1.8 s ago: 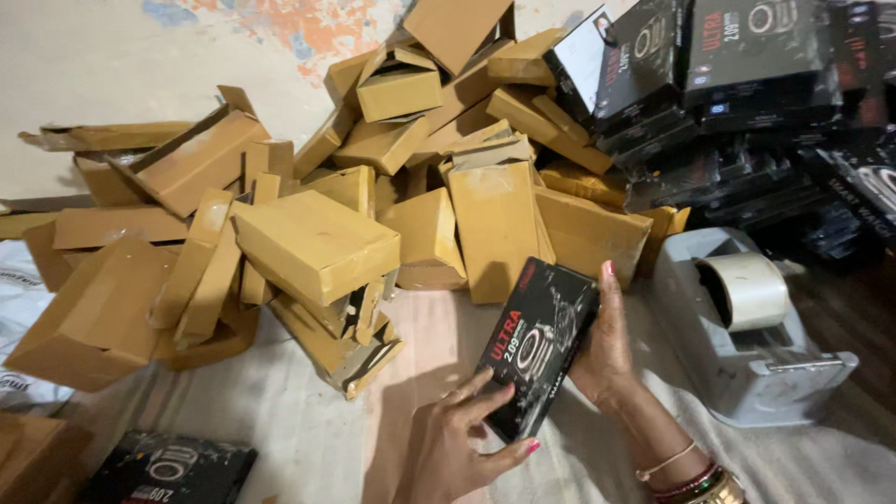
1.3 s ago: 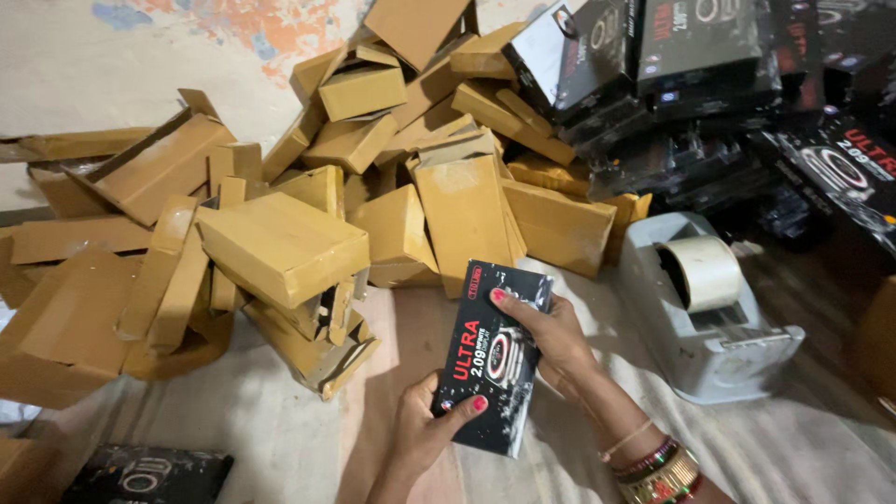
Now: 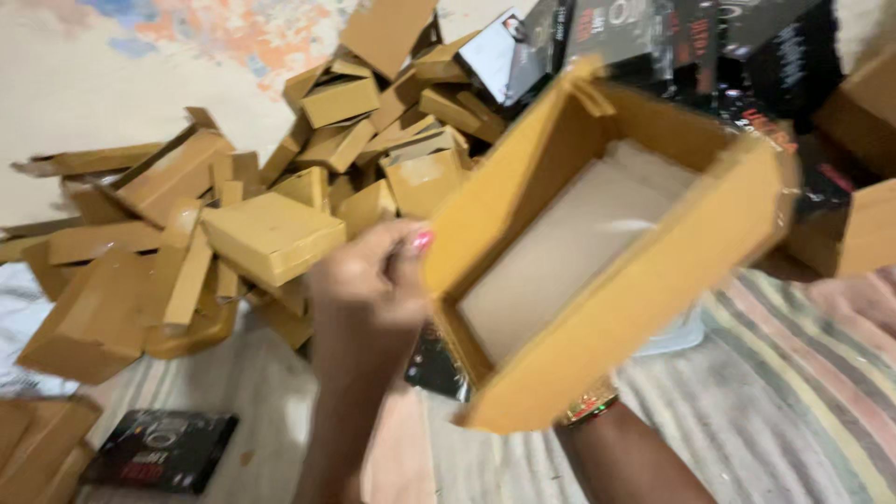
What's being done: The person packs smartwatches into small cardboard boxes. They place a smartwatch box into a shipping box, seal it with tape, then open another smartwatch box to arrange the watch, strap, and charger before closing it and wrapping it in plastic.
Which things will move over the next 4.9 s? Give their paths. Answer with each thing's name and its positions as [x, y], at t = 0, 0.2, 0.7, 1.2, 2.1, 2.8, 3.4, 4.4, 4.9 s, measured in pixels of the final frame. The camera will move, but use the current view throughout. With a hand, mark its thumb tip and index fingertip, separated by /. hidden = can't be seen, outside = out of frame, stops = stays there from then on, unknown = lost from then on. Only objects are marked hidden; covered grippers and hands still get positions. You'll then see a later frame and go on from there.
black smartwatch box: [434, 367] [458, 332] [535, 219] [537, 210] [498, 246] [510, 238] [551, 193] [500, 209] [444, 266]
brown cardboard shipping box: [595, 252] [417, 320] [403, 353] [404, 349] [398, 335] [411, 327] [424, 324] [424, 330] [418, 358]
left hand: [416, 237]/[420, 224] [284, 323]/[283, 313] [327, 323]/[329, 325] [334, 319]/[332, 312] [324, 321]/[327, 308] [346, 342]/[348, 304] [360, 329]/[360, 303] [357, 334]/[362, 306] [358, 338]/[360, 312]
right hand: [475, 285]/[482, 271] [486, 263]/[498, 247] [562, 210]/[582, 193] [557, 203]/[580, 186] [485, 269]/[496, 250] [501, 255]/[522, 242] [547, 215]/[567, 198] [507, 238]/[518, 217] [455, 282]/[454, 280]

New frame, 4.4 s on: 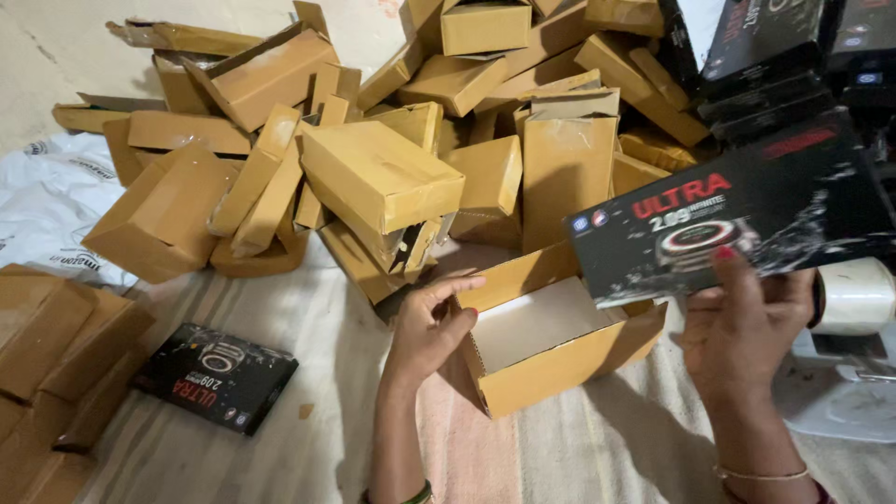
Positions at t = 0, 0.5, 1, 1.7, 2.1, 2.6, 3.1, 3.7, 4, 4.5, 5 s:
black smartwatch box: [725, 210] [603, 266] [593, 267] [639, 252] [648, 255] [546, 296] [547, 299] [539, 312] [534, 308] [521, 315] [527, 316]
brown cardboard shipping box: [553, 329] [541, 361] [551, 361] [546, 348] [551, 346] [544, 353] [547, 347] [547, 336] stops
right hand: [723, 251]/[752, 228] [623, 287]/[621, 283] [636, 274]/[730, 216] [682, 272]/[760, 236] [689, 262]/[767, 227] [591, 294]/[625, 268] [603, 291]/[634, 270] [598, 303]/[612, 313] [585, 309]/[609, 334] [558, 317]/[569, 304] [548, 295]/[578, 305]

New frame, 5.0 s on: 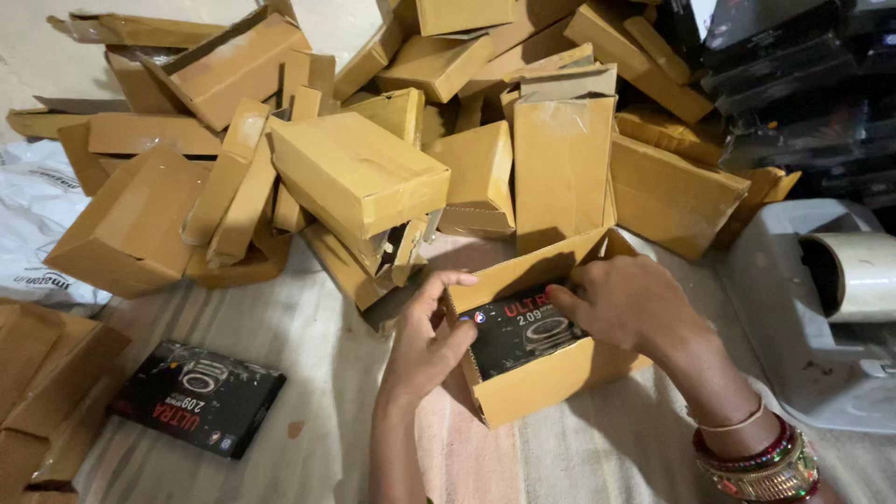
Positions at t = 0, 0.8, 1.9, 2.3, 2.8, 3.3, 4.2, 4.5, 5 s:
black smartwatch box: [529, 329] [561, 317] [561, 317] [561, 317] hidden hidden hidden hidden hidden
left hand: [469, 324]/[470, 280] [497, 315]/[472, 267] [475, 299]/[466, 276] [485, 327]/[462, 281] [486, 342]/[479, 323] [486, 346]/[484, 326] [594, 404]/[574, 293] [620, 406]/[582, 293] [612, 402]/[574, 290]
right hand: [552, 295]/[585, 303] [632, 291]/[635, 267] [597, 303]/[591, 308] [609, 318]/[624, 235] [616, 323]/[582, 268] [599, 330]/[586, 274] [705, 330]/[712, 308] outside outside

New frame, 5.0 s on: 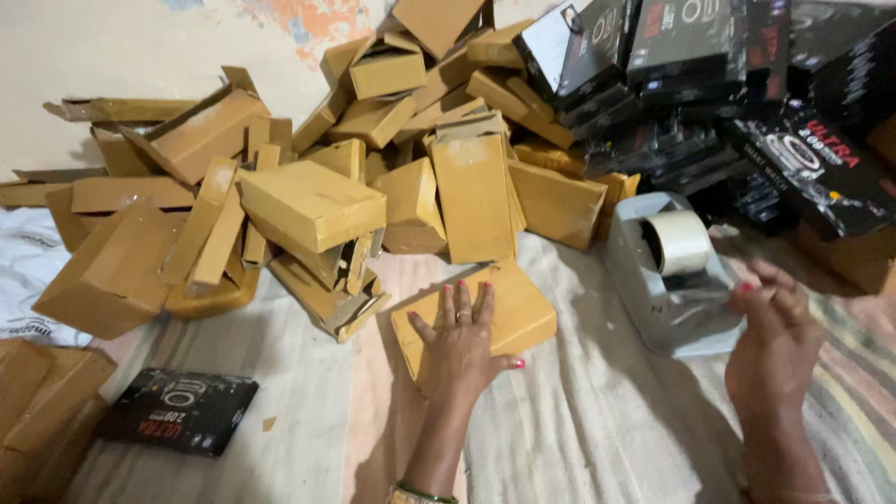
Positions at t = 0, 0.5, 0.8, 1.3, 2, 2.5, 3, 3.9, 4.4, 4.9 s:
left hand: [521, 365]/[485, 282] [523, 363]/[469, 280] [513, 364]/[454, 275] [493, 358]/[451, 277] [491, 359]/[443, 279] [515, 365]/[456, 283] [517, 365]/[440, 290] [515, 362]/[439, 285] [441, 341]/[421, 294] [431, 363]/[427, 319]
right hand: [749, 295]/[739, 305] [747, 344]/[760, 340] [612, 317]/[625, 310] [490, 300]/[496, 239] [447, 284]/[454, 253] [512, 252]/[519, 250] [700, 274]/[737, 272] [736, 306]/[729, 310] [682, 338]/[685, 333] [432, 335]/[432, 320]

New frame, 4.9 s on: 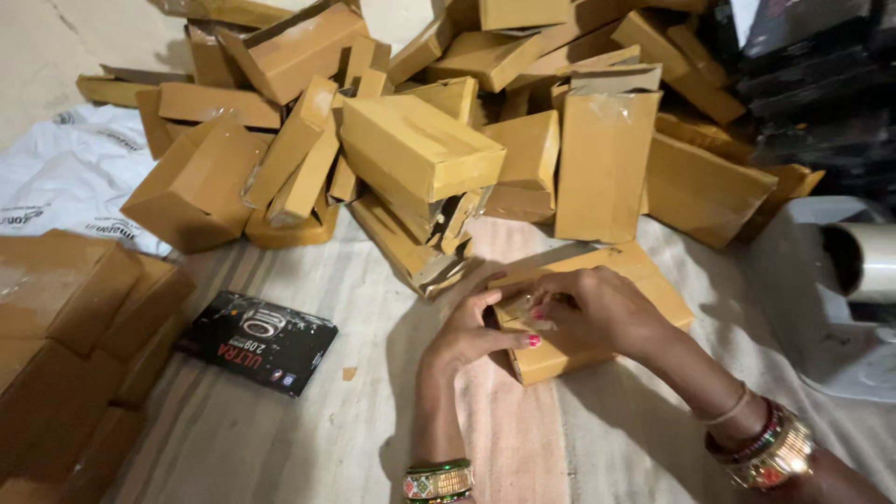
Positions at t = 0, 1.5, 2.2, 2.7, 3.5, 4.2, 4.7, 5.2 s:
brown cardboard shipping box: [588, 311] [578, 316] [583, 313] [581, 311] [619, 303] [596, 342] [559, 366] [569, 360]
left hand: [529, 345]/[521, 294] [528, 346]/[504, 275] [523, 340]/[501, 274] [525, 338]/[503, 272] [589, 312]/[523, 280] [618, 293]/[625, 233] [574, 319]/[556, 287] [553, 271]/[547, 269]
right hand: [541, 316]/[541, 300] [598, 239]/[612, 219] outside outside outside [835, 344]/[817, 324] [581, 306]/[573, 290] [598, 298]/[676, 175]

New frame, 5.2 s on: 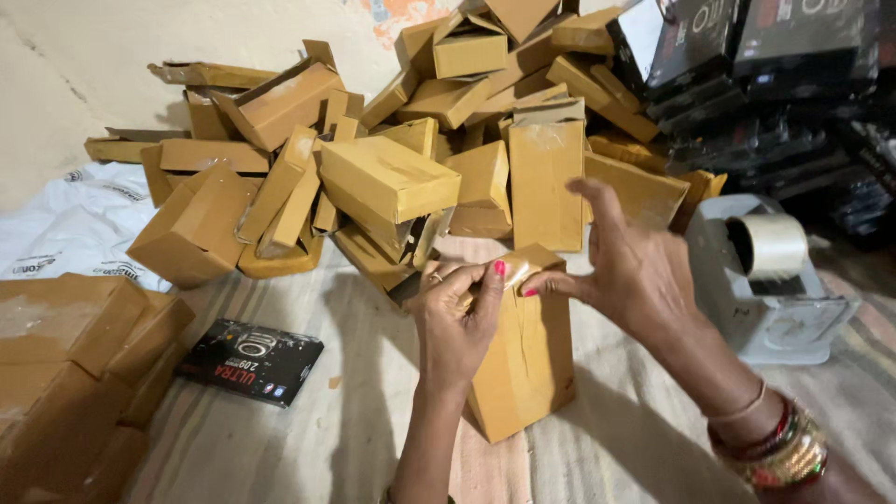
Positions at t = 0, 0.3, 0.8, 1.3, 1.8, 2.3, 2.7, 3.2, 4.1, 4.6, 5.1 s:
brown cardboard shipping box: [515, 343] [522, 347] [511, 346] [514, 343] [488, 330] [503, 371] [494, 370] [509, 356] [514, 374] [507, 374] [504, 378]
left hand: [497, 271]/[493, 270] [471, 271]/[470, 226] [508, 295]/[493, 268] [503, 315]/[494, 275] [448, 286]/[432, 265] [513, 341]/[477, 284] [563, 385]/[562, 359] [550, 326]/[553, 285] [512, 334]/[502, 296] [490, 297]/[490, 287] [500, 337]/[486, 297]
right hand: [534, 289]/[581, 187] [508, 313]/[498, 279] [515, 282]/[506, 271] [526, 306]/[518, 265] [725, 324]/[731, 303] [812, 293]/[808, 298] [885, 320]/[880, 300] [843, 352]/[851, 351] [530, 331]/[504, 308] [535, 328]/[579, 232] [515, 351]/[501, 310]

